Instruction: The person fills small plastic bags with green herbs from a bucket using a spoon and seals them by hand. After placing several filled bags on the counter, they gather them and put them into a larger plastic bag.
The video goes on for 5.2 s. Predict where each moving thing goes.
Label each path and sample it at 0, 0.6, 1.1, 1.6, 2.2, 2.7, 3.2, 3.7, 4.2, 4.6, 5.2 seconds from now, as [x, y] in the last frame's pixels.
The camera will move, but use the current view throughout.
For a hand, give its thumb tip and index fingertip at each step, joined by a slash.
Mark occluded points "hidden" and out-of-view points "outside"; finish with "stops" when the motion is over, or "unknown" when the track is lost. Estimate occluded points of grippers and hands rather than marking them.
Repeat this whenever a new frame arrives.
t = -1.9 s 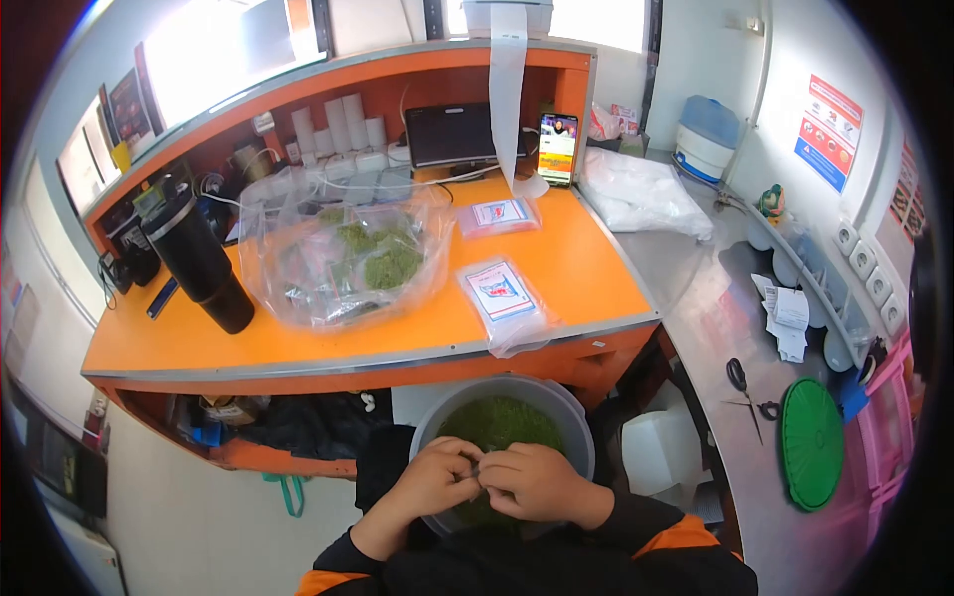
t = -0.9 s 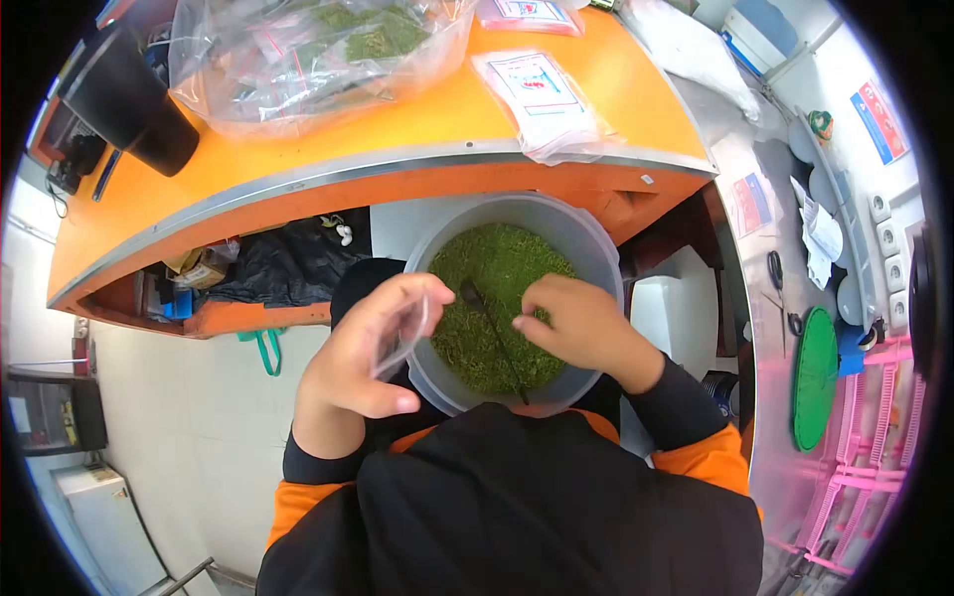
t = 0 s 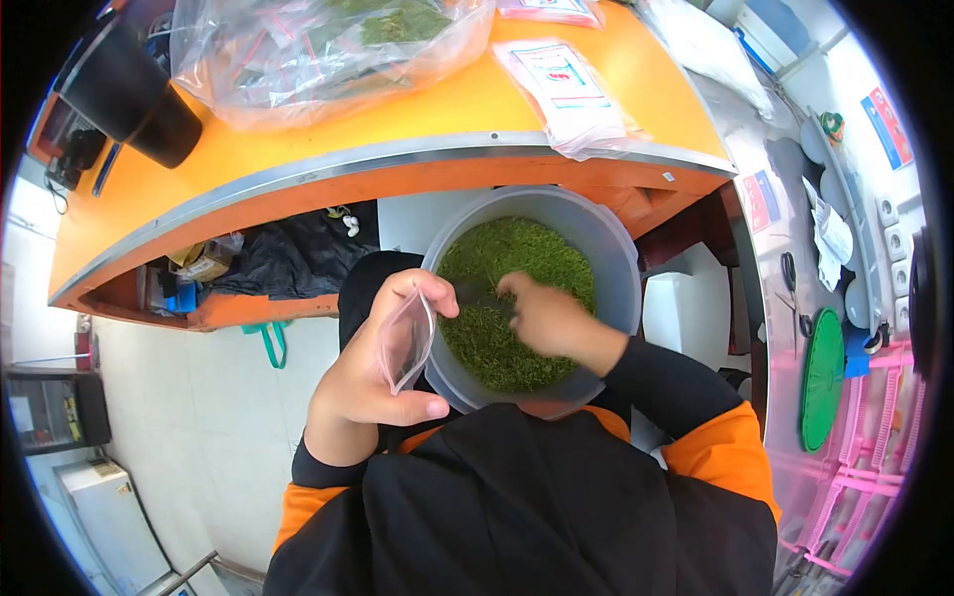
black spoon: [489, 301] [541, 349] [618, 291] [603, 288] [590, 333] [575, 378] stops
small clear zip bag: [405, 341] [476, 326] [496, 286] [512, 306] [515, 293] [530, 324] [514, 339] outside [342, 25] stops
left hand: [440, 432]/[439, 287] [501, 373]/[507, 268] [545, 319]/[511, 236] [556, 330]/[534, 259] [558, 321]/[539, 222] [549, 311]/[530, 313] [547, 336]/[540, 328] outside [503, 190]/[494, 166] [552, 217]/[553, 191] [598, 211]/[593, 178]
right hand: [517, 318]/[511, 291] [571, 343]/[570, 344] [645, 305]/[641, 299] [635, 308]/[638, 296] [566, 316]/[565, 305] [590, 304]/[591, 295] [564, 325]/[557, 315] [612, 148]/[610, 125] [609, 162]/[612, 142] [610, 152]/[620, 142] [623, 162]/[632, 145]

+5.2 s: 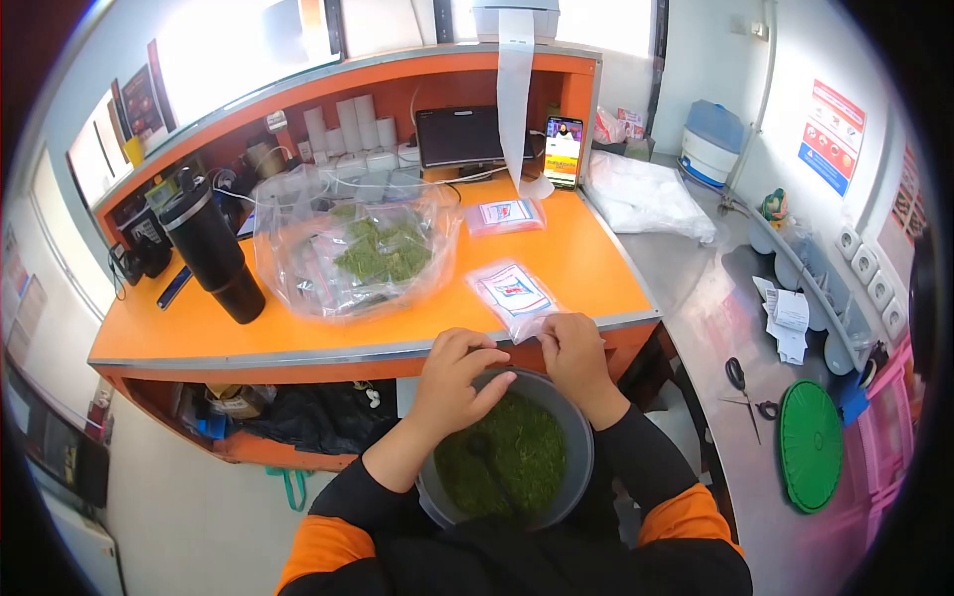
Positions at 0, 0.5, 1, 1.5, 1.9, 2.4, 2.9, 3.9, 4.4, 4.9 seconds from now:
black spoon: [490, 466] [490, 466] [490, 466] [490, 466] [490, 466] [490, 466] [490, 466] [490, 466] [490, 466] [482, 431]
pack of small zip bags: [514, 298] [495, 315] [515, 305] stops
small clear zip bag: hidden hidden [538, 386] [520, 432] [508, 433] [505, 459] [497, 463] [481, 473] [460, 466] [401, 448]
left hand: [509, 380]/[502, 361] [525, 393]/[491, 322] [522, 405]/[515, 369] [517, 449]/[507, 429] [508, 450]/[504, 444] [514, 490]/[500, 487] [506, 498]/[488, 498] [491, 492]/[501, 449] [463, 496]/[485, 454] [407, 503]/[424, 422]
right hand: [544, 342]/[547, 329] [521, 373]/[551, 368] [586, 368]/[600, 376] [535, 407]/[550, 417] [526, 415]/[544, 429] [508, 478]/[513, 478] [508, 487]/[509, 492] [498, 496]/[495, 484] [486, 487]/[484, 472] [518, 452]/[509, 441]

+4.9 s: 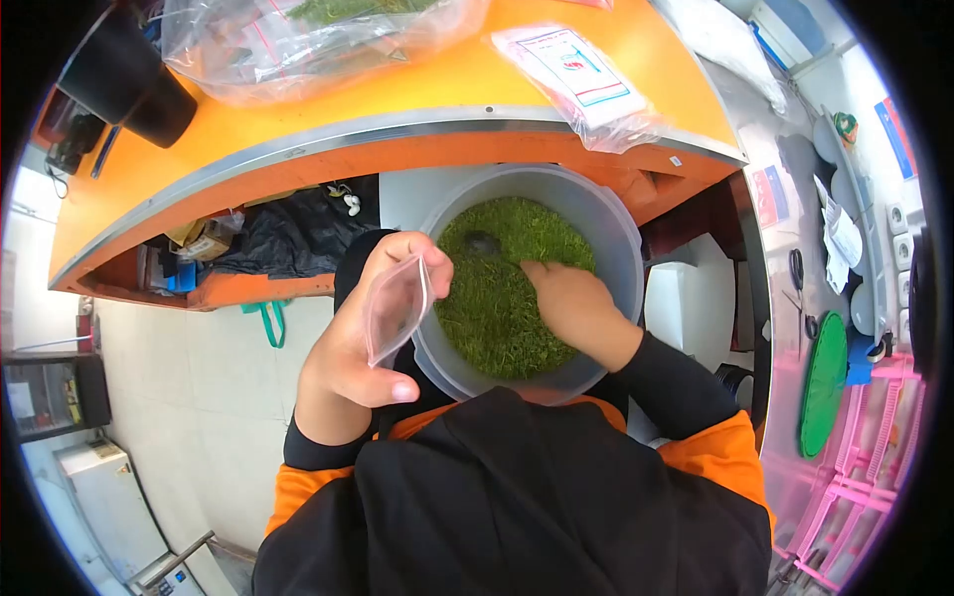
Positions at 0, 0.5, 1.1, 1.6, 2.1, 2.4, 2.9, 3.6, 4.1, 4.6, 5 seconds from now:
black spoon: [507, 256] [527, 327] [582, 273] [556, 287] [531, 299] stops
pack of small zip bags: [578, 83] [578, 83] [578, 83] [578, 83] [578, 83] [578, 83] [578, 65] [578, 47] [571, 61] [573, 57] [577, 48]
small clear zip bag: [395, 308] [445, 286] [510, 273] [532, 277] [564, 325] [556, 324] outside stops
left hand: [411, 410]/[437, 251] [482, 365]/[463, 209] [546, 306]/[523, 235] [548, 310]/[521, 226] [543, 324]/[525, 332] [564, 305]/[553, 302] unknown
right hand: [548, 289]/[535, 271] [580, 328]/[571, 328] [649, 302]/[648, 288] [543, 310]/[545, 288] [603, 315]/[592, 300] [582, 307]/[572, 278] [645, 137]/[643, 120] [626, 79]/[629, 77] [623, 110]/[628, 102] [646, 122]/[639, 108] [649, 114]/[644, 91]

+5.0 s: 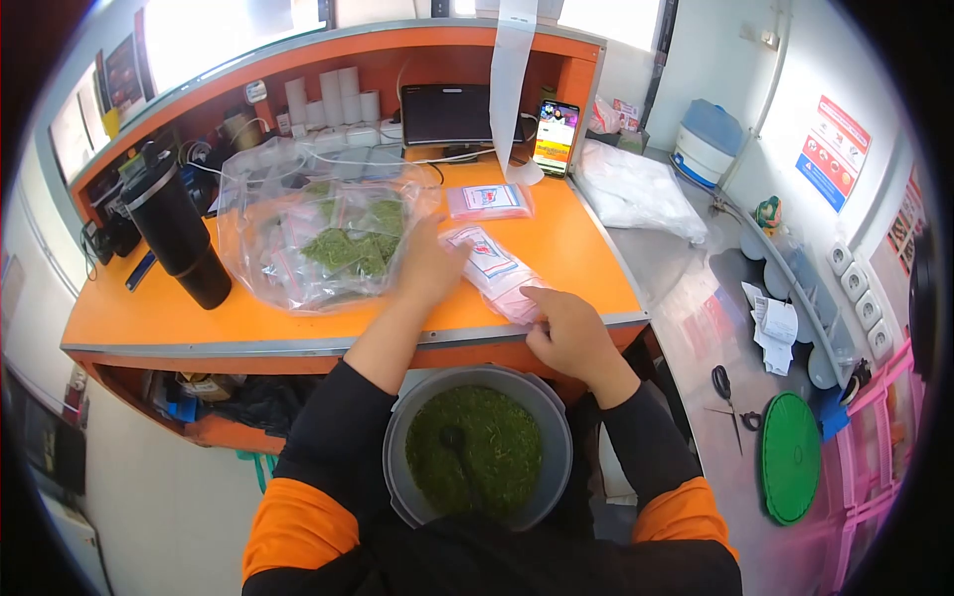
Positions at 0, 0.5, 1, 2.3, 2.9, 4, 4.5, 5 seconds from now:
black spoon: [464, 459] [464, 459] [464, 459] [464, 459] [464, 459] [464, 459] [449, 446] [472, 490]
small clear zip bag: hidden hidden [569, 336] [462, 465] [455, 482] [387, 443] [388, 451] [394, 453]
left hand: [462, 243]/[442, 220] [509, 349]/[509, 308] [517, 370]/[514, 330] [449, 463]/[438, 468] [466, 507]/[484, 462] [394, 482]/[405, 415] [412, 495]/[395, 408] [421, 496]/[403, 409]
right hand: [536, 320]/[530, 305] [529, 313]/[525, 297] [594, 355]/[591, 336] [476, 471]/[480, 471] [471, 502]/[467, 493] [465, 465]/[474, 460] [475, 475]/[465, 456] [500, 492]/[493, 490]

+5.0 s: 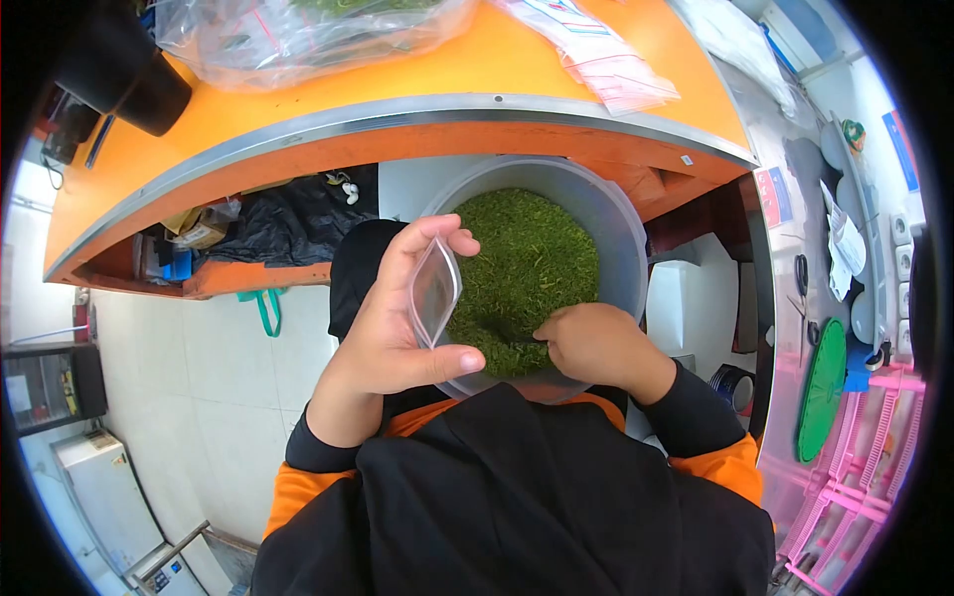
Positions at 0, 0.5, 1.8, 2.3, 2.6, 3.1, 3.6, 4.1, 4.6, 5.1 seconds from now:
black spoon: [522, 335] [591, 289] [560, 300] stops
small clear zip bag: [434, 292] [484, 272] [532, 288] [500, 306] [401, 21] outside stops
small clear zip bag: hidden hidden hidden hidden hidden [590, 296] [561, 307] [540, 274] [535, 290] [526, 326]
left hand: [481, 371]/[453, 215] [529, 324]/[506, 217] [537, 284]/[530, 260] [546, 307]/[533, 296] outside [621, 274]/[619, 184] [565, 304]/[562, 306] [544, 344]/[523, 331] [520, 297]/[500, 293] [552, 356]/[576, 299]
right hand: [560, 344]/[547, 338] [640, 310]/[633, 293] [579, 280]/[580, 270] [596, 263]/[598, 228] [670, 108]/[675, 78] [618, 281]/[618, 264] [569, 300]/[565, 270] [555, 343]/[548, 333] [563, 311]/[564, 306] [553, 355]/[545, 343]

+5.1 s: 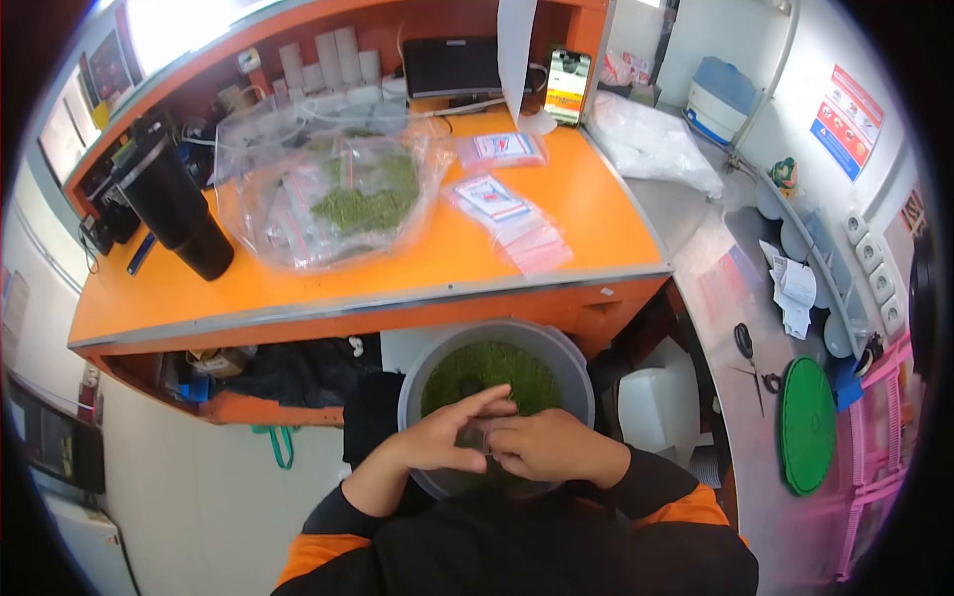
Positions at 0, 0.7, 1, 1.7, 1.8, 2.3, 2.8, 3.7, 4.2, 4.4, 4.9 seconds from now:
black spoon: [471, 389] [474, 408] [483, 388] [518, 414] [526, 409] [536, 384] [525, 400] [504, 432] stops
small clear zip bag: [479, 437] [380, 413] [396, 419] [433, 398] [445, 395] [475, 403] [488, 399] [478, 396] [340, 155] [348, 153] [348, 153]
small clear zip bag: hidden hidden hidden hidden hidden hidden hidden hidden hidden [544, 276] [522, 406]
left hand: [491, 451]/[510, 414] [371, 428]/[411, 371] [414, 450]/[417, 380] [466, 434]/[446, 359] [476, 428]/[456, 360] [503, 430]/[480, 376] [503, 423]/[482, 366] [469, 383]/[470, 378] [357, 172]/[314, 136] [434, 237]/[406, 179] [507, 421]/[502, 406]
right hand: [504, 457]/[497, 449] [483, 451]/[487, 434] [505, 424]/[503, 413] [556, 419]/[549, 413] [568, 412]/[561, 405] [583, 398]/[580, 387] [501, 423]/[502, 415] [535, 351]/[535, 312] [557, 294]/[557, 276] [558, 291]/[558, 276] [536, 404]/[543, 398]

